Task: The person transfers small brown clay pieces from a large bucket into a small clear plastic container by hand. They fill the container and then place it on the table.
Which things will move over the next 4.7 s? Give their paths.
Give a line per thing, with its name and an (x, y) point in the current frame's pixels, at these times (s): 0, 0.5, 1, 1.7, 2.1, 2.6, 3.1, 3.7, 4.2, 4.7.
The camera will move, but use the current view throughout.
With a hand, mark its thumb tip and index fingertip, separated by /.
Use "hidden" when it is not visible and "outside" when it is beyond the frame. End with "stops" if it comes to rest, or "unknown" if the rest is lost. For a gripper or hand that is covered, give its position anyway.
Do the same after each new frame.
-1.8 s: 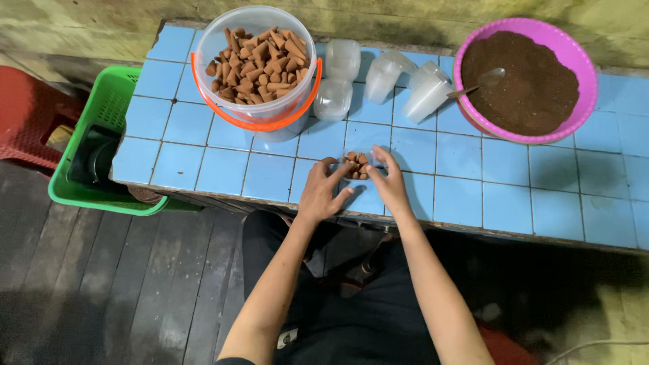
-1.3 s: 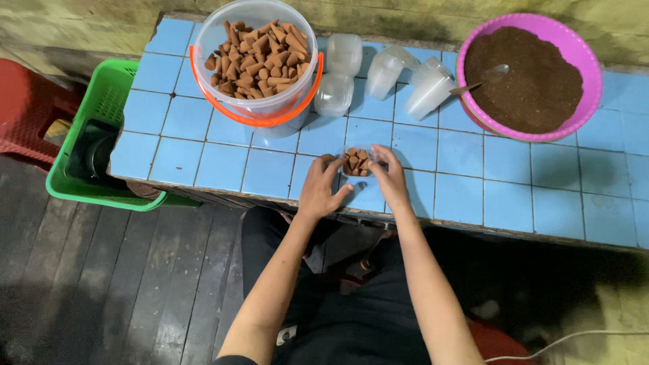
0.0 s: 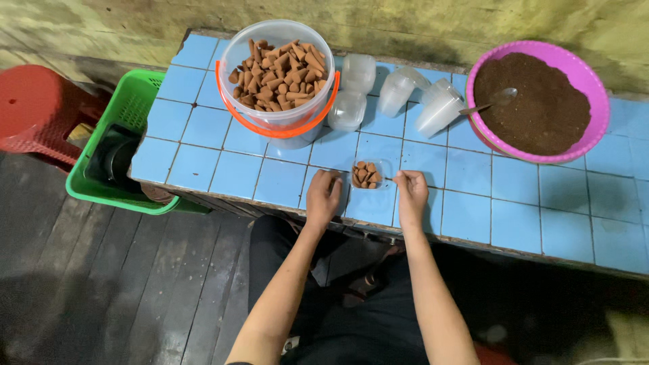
brown clay cone: hidden hidden hidden hidden hidden (321, 70) (394, 137) (378, 182) hidden hidden
left hand: (341, 178)/(339, 182) (332, 165)/(334, 170) (277, 96)/(279, 91) (283, 103)/(274, 100) (282, 107)/(277, 104) (278, 97)/(277, 92) (268, 89)/(264, 78) (352, 183)/(353, 177) (358, 182)/(360, 180) (362, 186)/(363, 185)
right hand: (399, 172)/(401, 174) (416, 156)/(407, 158) (377, 100)/(367, 90) (315, 76)/(290, 71) (304, 75)/(296, 73) (330, 74)/(333, 61) (394, 139)/(397, 126) (381, 188)/(378, 177) (376, 190)/(373, 178) (374, 182)/(386, 161)

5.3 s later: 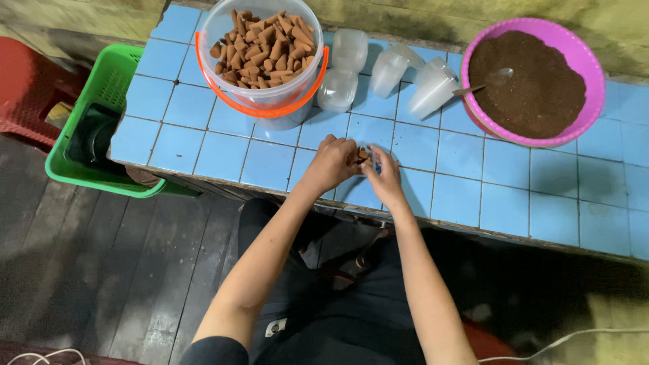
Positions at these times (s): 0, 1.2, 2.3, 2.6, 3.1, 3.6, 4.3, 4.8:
left hand: (355, 167)/(351, 160) (339, 171)/(340, 168) (346, 177)/(345, 160) (343, 177)/(346, 156) (350, 176)/(348, 154) (350, 170)/(347, 150) (348, 152)/(344, 150) (342, 157)/(343, 156)
right hand: (363, 164)/(370, 147) (359, 161)/(369, 147) (364, 160)/(366, 148) (365, 158)/(367, 148) (368, 156)/(366, 146) (366, 155)/(365, 150) (364, 155)/(367, 150) (374, 156)/(367, 145)

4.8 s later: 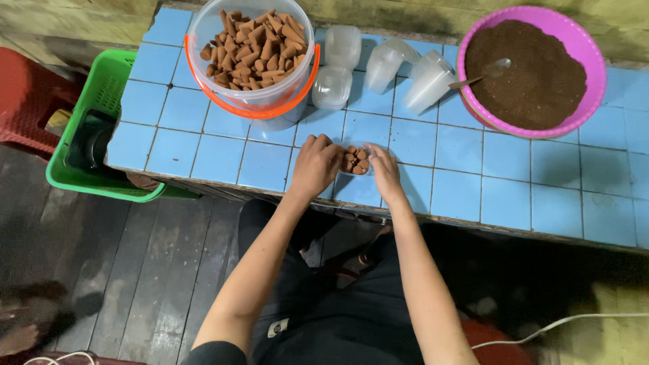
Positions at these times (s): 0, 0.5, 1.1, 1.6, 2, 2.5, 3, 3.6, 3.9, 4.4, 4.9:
left hand: (339, 157)/(339, 156) (340, 166)/(341, 163) (327, 156)/(323, 163) (313, 157)/(314, 163) (312, 155)/(310, 168) (309, 153)/(310, 164) (310, 153)/(310, 164) (309, 153)/(309, 164) (311, 149)/(315, 152) (325, 124)/(320, 100) (324, 114)/(323, 111)
right hand: (371, 155)/(364, 144) (360, 157)/(363, 149) (374, 154)/(367, 143) (379, 151)/(374, 158) (379, 154)/(375, 154) (401, 151)/(387, 162) (387, 155)/(387, 157) (395, 151)/(384, 154) (404, 143)/(388, 152) (354, 110)/(354, 94) (362, 106)/(366, 89)

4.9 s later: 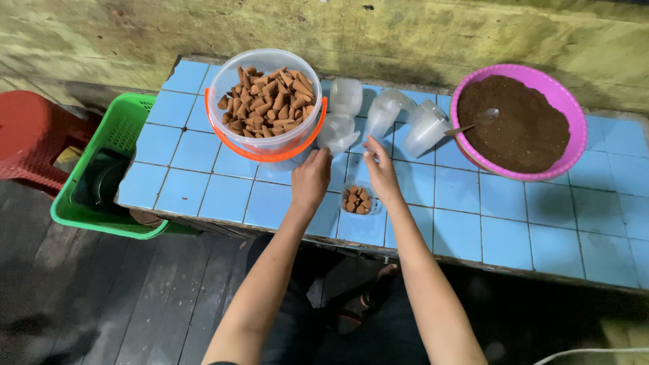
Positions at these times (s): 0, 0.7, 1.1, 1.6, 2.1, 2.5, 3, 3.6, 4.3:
clear plastic lid: (340, 136) (368, 195) (362, 199) stops
left hand: (329, 158)/(328, 155) (347, 195)/(346, 178) (352, 211)/(341, 180) (357, 215)/(343, 182) (358, 215)/(343, 183) (363, 217)/(350, 187) (345, 209)/(348, 188) (344, 210)/(348, 189) (343, 203)/(349, 190)
right hand: (365, 151)/(367, 135) (382, 202)/(388, 181) (374, 210)/(381, 188) (373, 212)/(376, 191) (367, 218)/(381, 193) (364, 220)/(376, 195) (375, 212)/(377, 194) (375, 213)/(376, 193) (378, 208)/(376, 195)

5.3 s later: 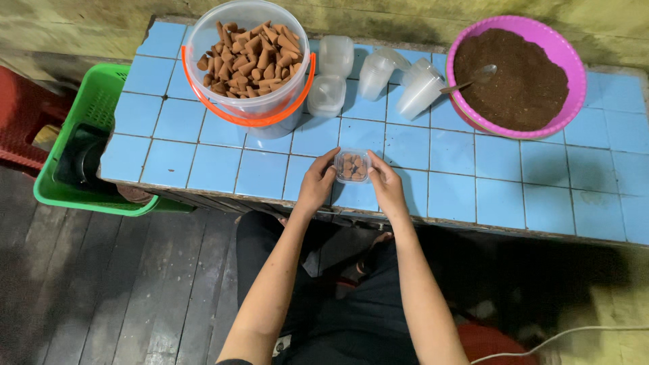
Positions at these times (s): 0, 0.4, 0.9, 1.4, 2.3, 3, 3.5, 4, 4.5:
left hand: (332, 167)/(339, 147) (340, 167)/(344, 147) (355, 186)/(342, 145) (354, 186)/(346, 147) (352, 185)/(347, 144) (335, 163)/(342, 141) (336, 172)/(343, 147) (335, 166)/(340, 144) (335, 165)/(345, 147)
right hand: (370, 170)/(369, 151) (369, 167)/(365, 148) (351, 182)/(364, 148) (352, 181)/(360, 146) (349, 177)/(356, 145) (368, 169)/(365, 147) (374, 165)/(369, 149) (374, 168)/(375, 145) (373, 169)/(369, 149)

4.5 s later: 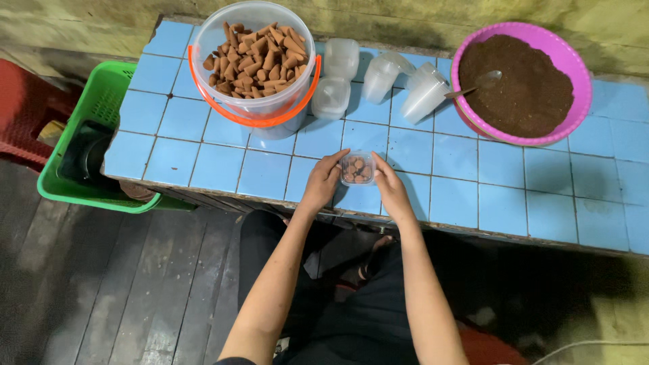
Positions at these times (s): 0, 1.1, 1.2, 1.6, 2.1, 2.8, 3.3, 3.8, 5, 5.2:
small clear plastic container: (357, 169) (349, 167) (344, 166) (297, 159) (225, 158) (202, 143) (197, 139) (198, 138) (204, 135) (204, 135)
clear plastic lid: (357, 167) (349, 166) (344, 165) (297, 158) (225, 157) (202, 140) (197, 138) (198, 137) (203, 134) (203, 134)
left hand: (338, 167)/(349, 150) (339, 170)/(333, 154) (337, 171)/(327, 152) (290, 164)/(278, 146) (215, 157)/(207, 145) (209, 156)/(181, 140) (203, 151)/(175, 141) (201, 157)/(174, 146) (321, 147)/(320, 140) (330, 116)/(325, 99)
right hand: (376, 172)/(372, 151) (373, 178)/(371, 163) (367, 179)/(365, 163) (321, 177)/(320, 157) (249, 174)/(246, 154) (230, 168)/(226, 145) (220, 177)/(219, 150) (223, 180)/(220, 156) (370, 140)/(361, 124) (372, 104)/(365, 91)

